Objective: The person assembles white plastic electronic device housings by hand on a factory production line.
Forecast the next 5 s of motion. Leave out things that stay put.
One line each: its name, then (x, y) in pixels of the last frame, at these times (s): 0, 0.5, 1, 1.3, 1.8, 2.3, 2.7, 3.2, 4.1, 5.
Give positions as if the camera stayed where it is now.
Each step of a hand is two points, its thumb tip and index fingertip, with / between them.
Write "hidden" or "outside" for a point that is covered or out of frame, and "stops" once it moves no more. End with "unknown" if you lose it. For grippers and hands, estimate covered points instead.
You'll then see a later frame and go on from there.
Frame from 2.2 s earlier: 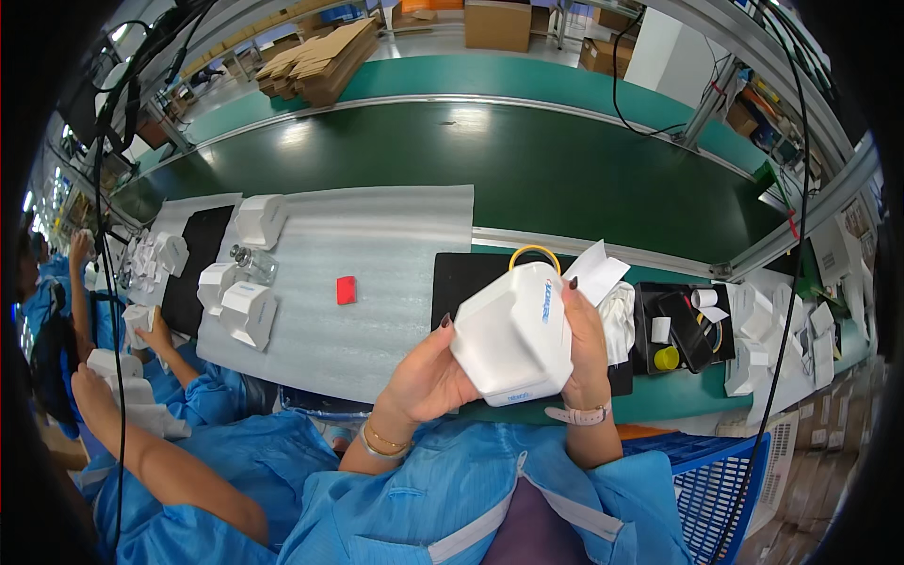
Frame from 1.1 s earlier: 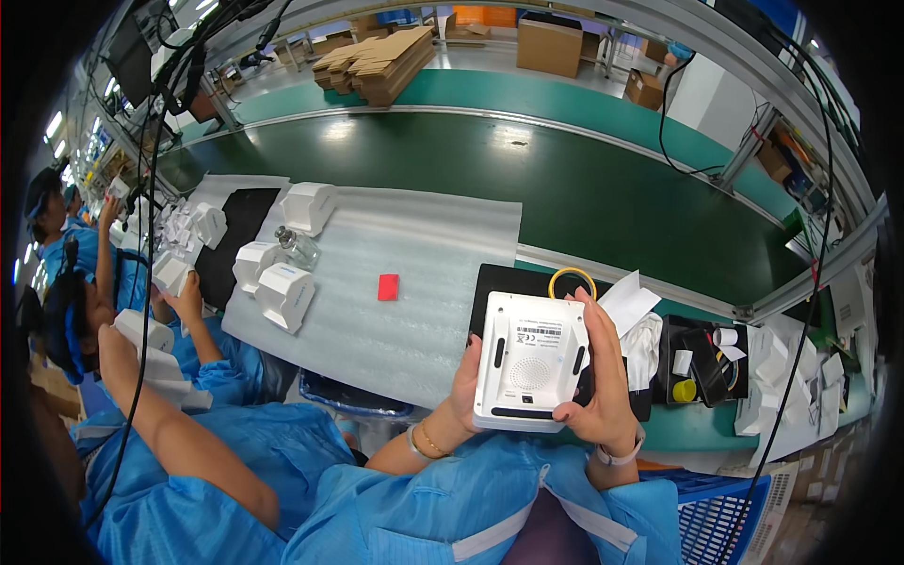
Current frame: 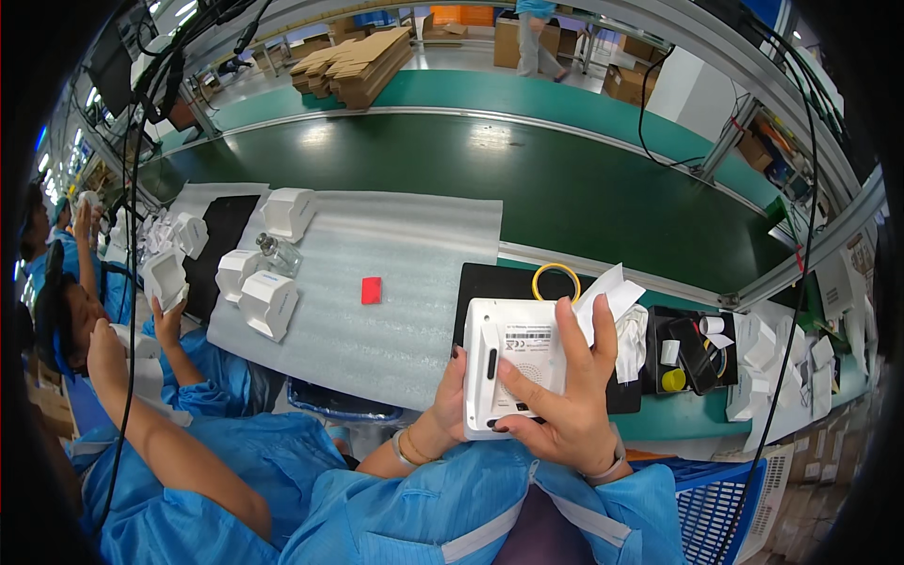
white plastic mini printer housing: (514, 367) (511, 369) (513, 369) (515, 372) (471, 360) (551, 332) (552, 354) (563, 364) (549, 367) (565, 372)
left hand: (447, 343)/(516, 324) (454, 332)/(525, 324) (461, 333)/(539, 331) (457, 323)/(522, 322) (487, 294)/(546, 351) (506, 377)/(493, 290) (513, 394)/(511, 312) (533, 452)/(522, 306) (484, 446)/(486, 290) (478, 458)/(502, 342)
right hand: (493, 423)/(503, 365) (565, 421)/(568, 410) (647, 434)/(584, 401) (641, 433)/(584, 398) (612, 440)/(584, 397) (584, 324)/(589, 297) (580, 323)/(573, 308) (586, 330)/(562, 318) (602, 333)/(574, 319) (613, 336)/(580, 311)

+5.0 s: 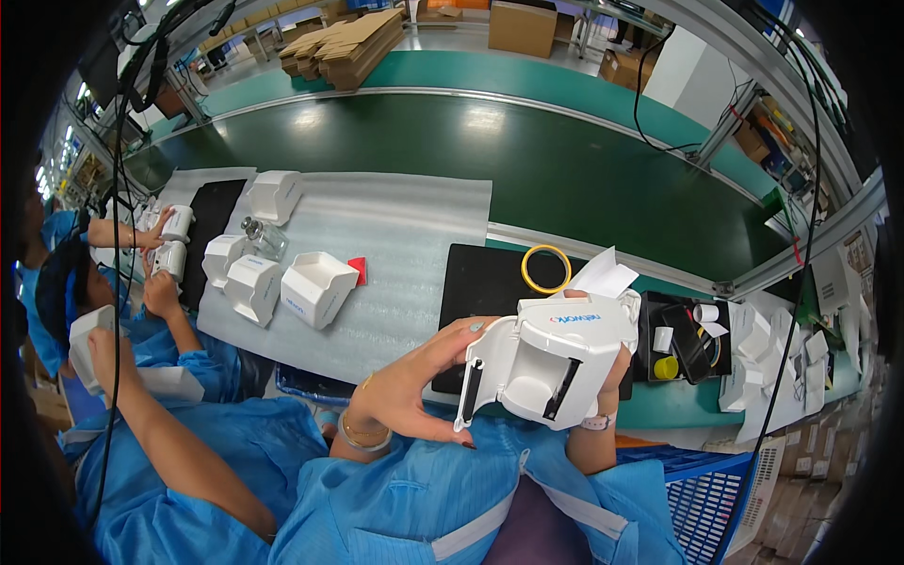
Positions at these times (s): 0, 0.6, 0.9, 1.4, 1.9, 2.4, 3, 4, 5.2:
white plastic mini printer housing: (554, 359) (521, 342) (486, 320) (639, 363) (788, 314) (760, 316) hidden hidden hidden
white plastic mini printer housing: (318, 288) (318, 288) (318, 288) (318, 288) hidden hidden (320, 286) (465, 327) (512, 342)
left hand: (462, 447)/(486, 327) (493, 370)/(442, 264) (442, 348)/(406, 245) (571, 388)/(564, 310) (520, 307)/(526, 284) (480, 260)/(474, 243) (306, 311)/(292, 297) (422, 312)/(446, 262) (496, 395)/(491, 296)
right hand: (605, 322)/(571, 295) (565, 315)/(547, 285) (522, 309)/(530, 289) (672, 369)/(661, 354) (795, 326)/(791, 333) (763, 321)/(762, 324) (773, 313)/(782, 310) (509, 290)/(453, 300) (550, 376)/(564, 294)

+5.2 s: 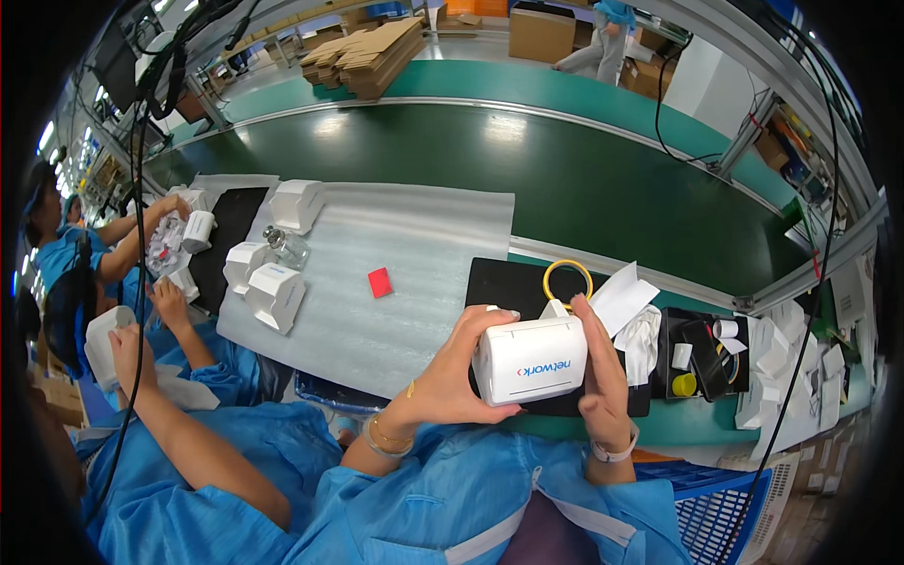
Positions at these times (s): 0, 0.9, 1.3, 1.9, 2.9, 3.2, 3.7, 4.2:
white plastic mini printer housing: (531, 359) (526, 348) (518, 343) (515, 336) (509, 349) (501, 364) (498, 348) (492, 333)
left hand: (514, 410)/(512, 312) (508, 390)/(495, 306) (489, 397)/(487, 298) (492, 390)/(481, 293) (491, 379)/(497, 292) (455, 310)/(495, 294) (447, 300)/(483, 289) (437, 297)/(475, 281)
right hand: (568, 393)/(584, 312) (608, 290)/(615, 267) (612, 305)/(608, 288) (589, 278)/(591, 252) (533, 348)/(539, 290) (538, 318)/(543, 315) (535, 332)/(544, 289) (558, 326)/(545, 286)

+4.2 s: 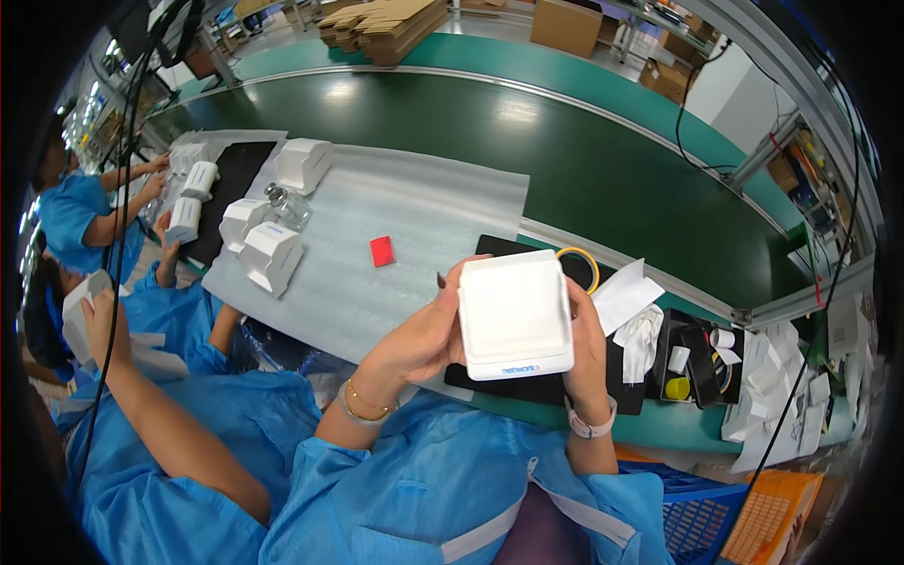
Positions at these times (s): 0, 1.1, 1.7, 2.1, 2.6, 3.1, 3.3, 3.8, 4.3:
white plastic mini printer housing: (516, 315) (502, 298) (494, 331) (499, 330) (507, 340) (502, 351) stops
left hand: (449, 271)/(487, 258) (474, 334)/(469, 238) (417, 290)/(513, 253) (424, 278)/(517, 254) (449, 275)/(529, 272) (432, 298)/(522, 275) (430, 294)/(523, 273) (425, 292)/(516, 274) (429, 283)/(516, 273)
right hand: (569, 315)/(559, 272) (484, 359)/(524, 297) (487, 401)/(562, 315) (483, 404)/(560, 317) (471, 447)/(494, 346) (614, 328)/(611, 332) (646, 369)/(605, 334) (634, 361)/(600, 328) (628, 356)/(597, 330)

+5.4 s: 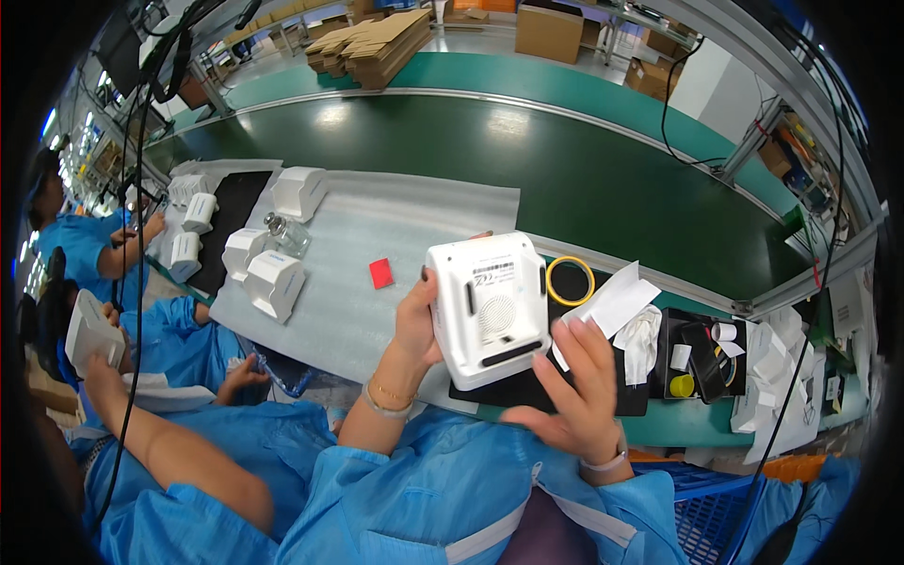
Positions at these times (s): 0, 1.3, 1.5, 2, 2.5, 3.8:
white plastic mini printer housing: (489, 309) (567, 366) (575, 370) (584, 377) (599, 380) (734, 365)
left hand: (430, 265)/(485, 239) (529, 440)/(524, 290) (542, 455)/(540, 296) (555, 479)/(564, 350) (538, 487)/(575, 388) (569, 326)/(570, 297)
right hand: (506, 414)/(528, 360) (596, 331)/(570, 320) (590, 339)/(558, 325) (596, 337)/(538, 323) (639, 335)/(573, 312) (747, 393)/(740, 391)

